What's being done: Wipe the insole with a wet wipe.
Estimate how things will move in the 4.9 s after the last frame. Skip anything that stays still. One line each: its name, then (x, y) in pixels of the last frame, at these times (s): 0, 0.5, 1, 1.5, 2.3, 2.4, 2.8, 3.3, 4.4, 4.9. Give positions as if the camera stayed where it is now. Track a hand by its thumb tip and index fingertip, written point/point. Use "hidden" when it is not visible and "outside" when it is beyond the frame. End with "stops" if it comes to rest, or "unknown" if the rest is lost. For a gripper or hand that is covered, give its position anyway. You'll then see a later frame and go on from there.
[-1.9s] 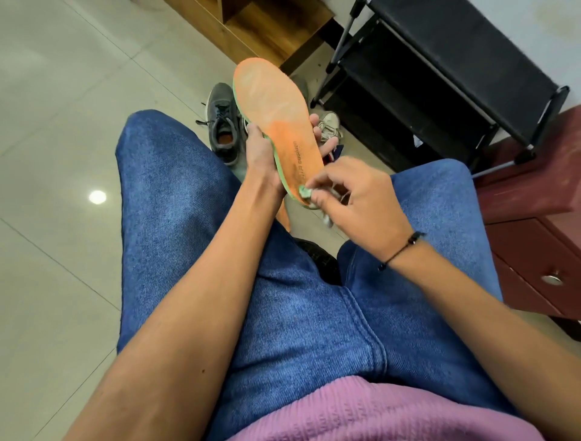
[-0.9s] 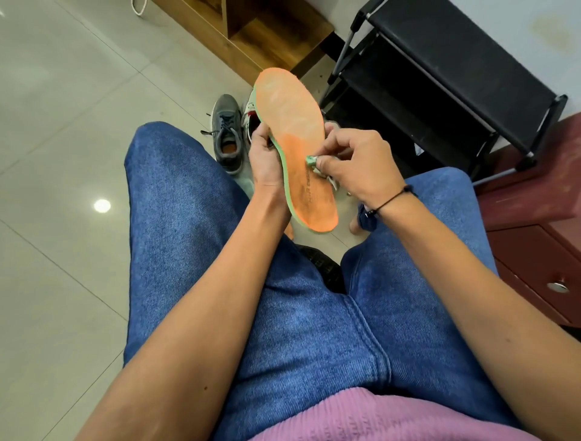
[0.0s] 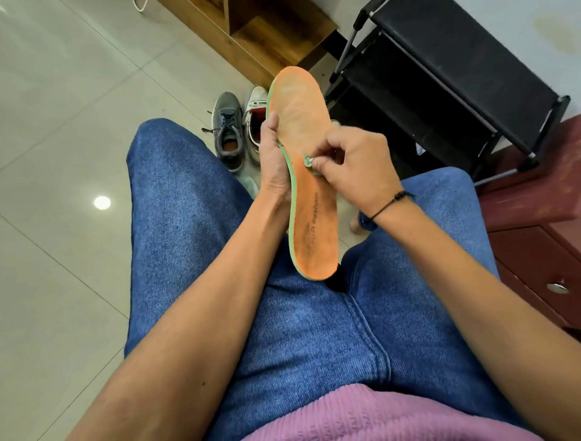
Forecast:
orange insole with green edge: (307, 178) (312, 174) (314, 171) (315, 174) (306, 183) (308, 189) (312, 176) (322, 177) (325, 176) (303, 193)
crumpled green-white wet wipe: (309, 163) (308, 132) (308, 112) (299, 115) (282, 140) (283, 145) (288, 114) (305, 90) (311, 98) (288, 161)
left hand: (278, 116)/(317, 120) (278, 117)/(317, 118) (261, 111)/(310, 120) (267, 111)/(306, 128) (267, 111)/(316, 127) (270, 112)/(316, 126) (282, 110)/(320, 114) (295, 112)/(341, 116) (300, 114)/(342, 121) (277, 114)/(306, 125)
right hand: (311, 157)/(310, 157) (312, 125)/(315, 125) (313, 105)/(318, 107) (303, 109)/(302, 110) (290, 137)/(286, 136) (292, 143)/(287, 142) (294, 111)/(290, 112) (312, 81)/(311, 82) (317, 90)/(317, 93) (296, 159)/(291, 159)

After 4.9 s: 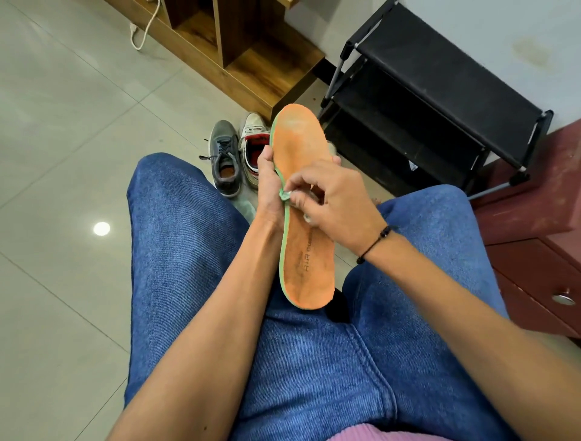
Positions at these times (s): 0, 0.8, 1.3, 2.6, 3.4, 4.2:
orange insole with green edge: (300, 223) (313, 195) (320, 221) (322, 226) (325, 227) (323, 231)
crumpled green-white wet wipe: (284, 195) (310, 144) (302, 176) (294, 129) (282, 141) (292, 147)
left hand: (272, 149)/(300, 158) (275, 139)/(319, 146) (269, 130)/(317, 139) (276, 138)/(326, 139) (274, 135)/(324, 136) (270, 135)/(321, 136)
right hand: (292, 193)/(287, 192) (314, 136)/(317, 137) (307, 172)/(304, 169) (297, 121)/(299, 123) (287, 135)/(283, 135) (296, 156)/(288, 141)

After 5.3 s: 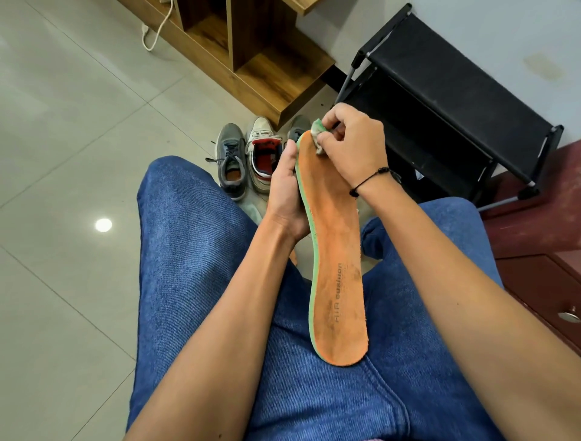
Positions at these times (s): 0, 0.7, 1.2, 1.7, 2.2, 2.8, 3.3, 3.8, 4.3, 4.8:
crumpled green-white wet wipe: (318, 133) (309, 138) (309, 143) (313, 146) (308, 146) (300, 152) (323, 131) (310, 138) (325, 164) (287, 173)
left hand: (299, 143)/(341, 144) (299, 141)/(343, 141) (297, 139)/(341, 142) (296, 138)/(346, 144) (299, 137)/(346, 142) (296, 139)/(335, 145) (301, 141)/(346, 142) (298, 143)/(342, 144) (287, 147)/(334, 149) (283, 144)/(323, 144)
right hand: (317, 127)/(322, 123) (308, 135)/(312, 132) (303, 150)/(316, 136) (316, 150)/(313, 149) (314, 137)/(317, 134) (303, 153)/(303, 150) (327, 122)/(323, 121) (316, 130)/(310, 129) (331, 150)/(329, 153) (296, 174)/(291, 170)

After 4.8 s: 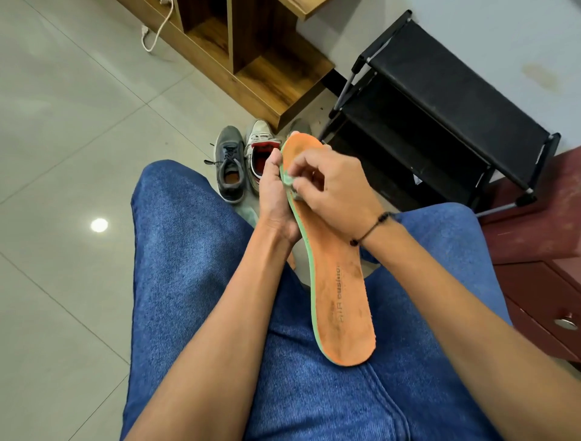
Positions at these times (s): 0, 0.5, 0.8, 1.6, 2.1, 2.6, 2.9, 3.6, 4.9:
crumpled green-white wet wipe: (288, 179) (299, 143) (319, 190) (299, 194) (293, 156) (305, 163) (307, 183) (313, 197) (301, 162)
right hand: (297, 180)/(291, 176) (310, 133)/(303, 132) (325, 182)/(320, 182) (303, 188)/(296, 182) (300, 149)/(293, 146) (312, 153)/(308, 151) (313, 173)/(307, 171) (318, 186)/(312, 185) (304, 149)/(303, 152)

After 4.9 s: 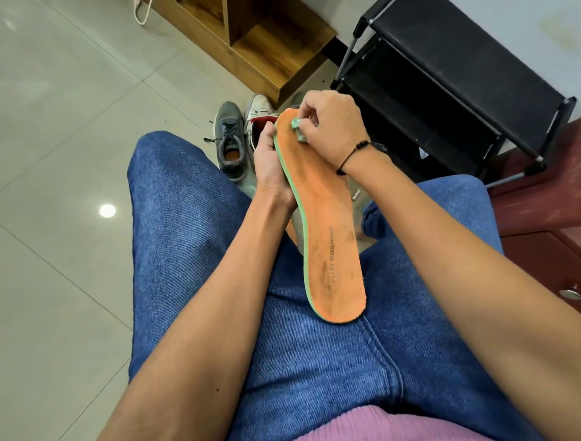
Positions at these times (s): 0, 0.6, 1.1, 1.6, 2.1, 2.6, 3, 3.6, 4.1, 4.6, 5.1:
orange insole with green edge: (325, 211) (333, 209) (335, 209) (329, 214) (327, 209) (322, 197) (330, 200) (324, 185) (311, 179) (310, 181) (311, 188)
crumpled green-white wet wipe: (297, 128) (304, 137) (311, 114) (296, 170) (327, 184) (341, 195) (338, 204) (322, 208) (310, 206) (311, 211) (315, 220)
left hand: (278, 123)/(315, 119) (287, 123)/(321, 120) (294, 120)/(331, 113) (285, 122)/(329, 122) (276, 121)/(322, 118) (271, 138)/(300, 139) (312, 204)/(318, 198) (315, 215)/(319, 213) (303, 212)/(294, 203) (297, 212)/(297, 202) (303, 221)/(299, 210)
right hand: (300, 115)/(299, 118) (306, 127)/(306, 129) (316, 98)/(315, 101) (301, 163)/(298, 162) (329, 175)/(327, 175) (336, 192)/(338, 191) (337, 204)/(338, 202) (321, 208)/(324, 204) (310, 207)/(311, 202) (313, 209)/(311, 210) (317, 217)/(316, 218)

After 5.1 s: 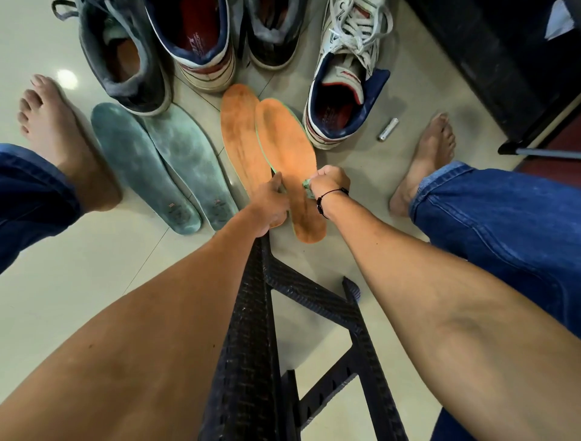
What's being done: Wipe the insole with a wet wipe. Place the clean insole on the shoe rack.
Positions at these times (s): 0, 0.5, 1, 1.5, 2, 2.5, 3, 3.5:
orange insole with green edge: (293, 168) (289, 167) (298, 179) (298, 179) (298, 179) (298, 179) hidden hidden
crumpled green-white wet wipe: (308, 185) (304, 190) (305, 183) (308, 187) (369, 193) outside hidden outside
left hand: (283, 205)/(279, 172) (287, 207)/(279, 195) (277, 206)/(275, 204) (292, 193)/(303, 186) (344, 198)/(357, 196) outside unknown
right hand: (313, 182)/(311, 181) (311, 188)/(306, 183) (314, 184)/(308, 178) (310, 179)/(311, 180) (374, 208)/(367, 190) outside unknown

